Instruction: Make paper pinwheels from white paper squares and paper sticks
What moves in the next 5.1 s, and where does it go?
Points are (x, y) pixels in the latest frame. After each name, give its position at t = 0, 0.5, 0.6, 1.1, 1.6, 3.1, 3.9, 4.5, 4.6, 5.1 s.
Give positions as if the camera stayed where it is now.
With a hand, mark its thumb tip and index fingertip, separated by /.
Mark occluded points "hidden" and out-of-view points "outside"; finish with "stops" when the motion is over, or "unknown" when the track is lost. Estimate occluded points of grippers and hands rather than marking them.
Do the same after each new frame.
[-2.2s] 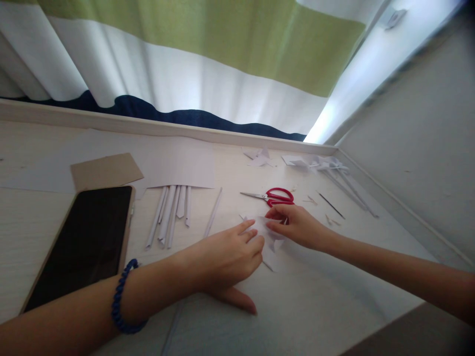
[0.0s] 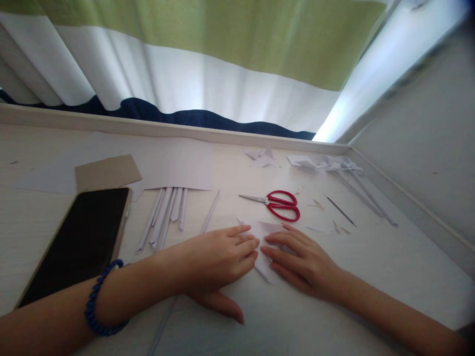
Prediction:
white paper pinwheel: (262, 244) (262, 245) (263, 245) (261, 245) (261, 244) (261, 254) (262, 244) stops
left hand: (245, 329)/(258, 258) (247, 324)/(260, 258) (247, 322)/(259, 258) (245, 327)/(259, 258) (246, 326)/(258, 257) (245, 316)/(256, 259) (288, 344)/(267, 263) (279, 348)/(262, 270) (279, 348)/(262, 272) (262, 334)/(260, 266)
right hand: (277, 266)/(264, 253) (277, 265)/(264, 252) (276, 264)/(264, 252) (276, 265)/(263, 251) (275, 265)/(262, 251) (274, 281)/(262, 249) (264, 286)/(263, 254) (272, 289)/(263, 251) (275, 290)/(263, 252) (282, 305)/(264, 252)

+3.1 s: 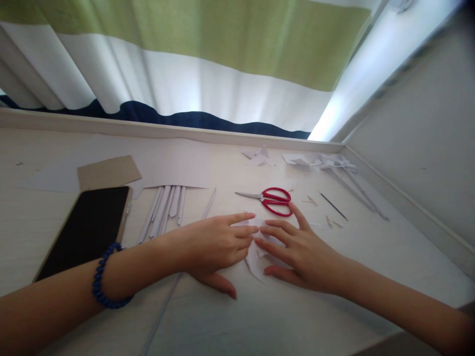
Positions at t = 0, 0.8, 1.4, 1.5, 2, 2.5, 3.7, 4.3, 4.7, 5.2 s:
left hand: (239, 302)/(250, 252) (278, 325)/(260, 254) (270, 331)/(256, 262) (270, 330)/(256, 264) (254, 318)/(254, 257) (266, 323)/(260, 255) (264, 329)/(255, 255) stops
right hand: (267, 271)/(256, 242) (257, 276)/(257, 247) (264, 277)/(257, 244) (267, 279)/(257, 245) (273, 292)/(258, 245) (264, 297)/(259, 246) (276, 249)/(272, 251) (272, 249)/(263, 245) (271, 253)/(262, 244) (270, 253)/(263, 245)

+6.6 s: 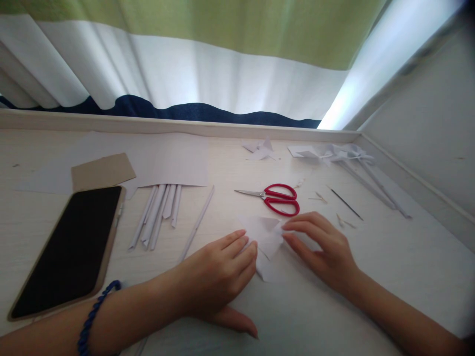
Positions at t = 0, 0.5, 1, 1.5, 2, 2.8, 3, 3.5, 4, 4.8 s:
left hand: (262, 343)/(256, 263) (262, 346)/(256, 262) (263, 350)/(257, 261) (262, 349)/(255, 262) (262, 348)/(256, 259) (265, 337)/(258, 257) (254, 258)/(249, 233) (264, 242)/(253, 253) (262, 247)/(258, 251) (265, 239)/(255, 235)
right hand: (287, 237)/(284, 230) (279, 227)/(278, 223) (272, 240)/(265, 237) (268, 247)/(260, 244) (268, 264)/(263, 246) (268, 259)/(260, 245) (270, 263)/(260, 244) (271, 267)/(262, 245) (268, 267)/(262, 244) (279, 266)/(270, 249)

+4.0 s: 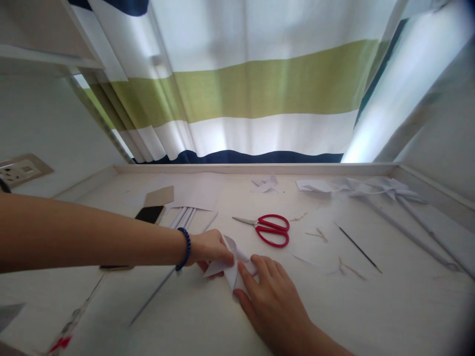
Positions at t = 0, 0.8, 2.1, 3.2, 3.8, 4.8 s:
white paper pinwheel: (234, 262) (237, 267) (212, 272) (185, 244) (172, 215) (175, 172)
long rolled paper stick: (170, 274) (170, 274) (170, 274) (170, 274) (170, 274) (204, 226)
left hand: (235, 266)/(232, 270) (244, 262)/(241, 259) (212, 284)/(212, 280) (186, 241)/(189, 240) (169, 212)/(174, 213) (171, 169)/(180, 170)
right hand: (239, 289)/(238, 266) (245, 288)/(243, 271) (215, 276)/(222, 255) (282, 279)/(263, 267) (240, 235)/(235, 235) (193, 205)/(195, 204)

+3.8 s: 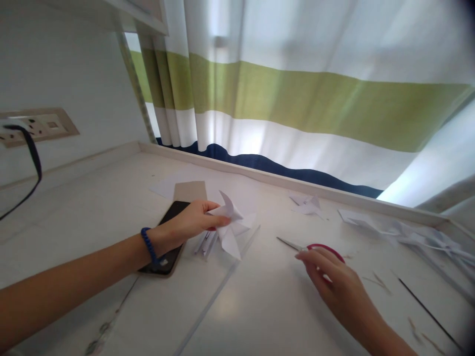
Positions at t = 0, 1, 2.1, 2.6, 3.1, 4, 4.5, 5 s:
white paper pinwheel: (232, 222) (266, 179) hidden (341, 313) (340, 305) hidden (357, 298) (355, 292)
long rolled paper stick: (221, 287) (301, 257) hidden hidden hidden hidden hidden hidden
short wooden toothpick piece: hidden hidden hidden (371, 291) (365, 276) (372, 269) (369, 264) (378, 262)
left hand: (232, 220)/(231, 220) (266, 176)/(268, 178) unknown
right hand: (307, 265)/(295, 260) (271, 221)/(265, 218) unknown

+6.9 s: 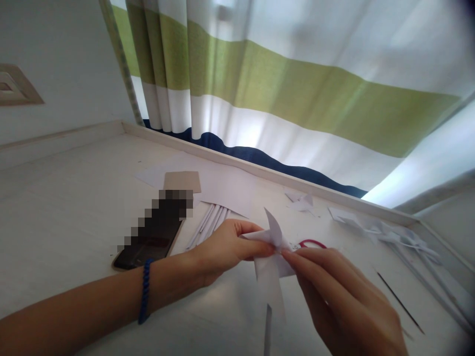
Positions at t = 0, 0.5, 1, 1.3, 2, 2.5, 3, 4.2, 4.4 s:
white paper pinwheel: (274, 250) (274, 250) (273, 249) (273, 248) (279, 251) (278, 250) (278, 252) (262, 265) (263, 265)
long rolled paper stick: (268, 328) (271, 327) (273, 329) (272, 326) (275, 330) (271, 326) (267, 326) (254, 327) (254, 327)
left hand: (278, 251)/(277, 248) (278, 251)/(275, 248) (279, 250)/(280, 246) (278, 249)/(282, 243) (284, 250)/(285, 249) (281, 250)/(286, 246) (279, 251)/(284, 249) (263, 262)/(266, 262) (263, 263)/(266, 262)
right hand: (306, 277)/(285, 256) (298, 269)/(286, 253) (300, 265)/(290, 250) (300, 264)/(290, 252) (300, 270)/(292, 256) (300, 269)/(291, 254) (297, 273)/(286, 257) (270, 272)/(259, 265) (271, 273)/(261, 261)

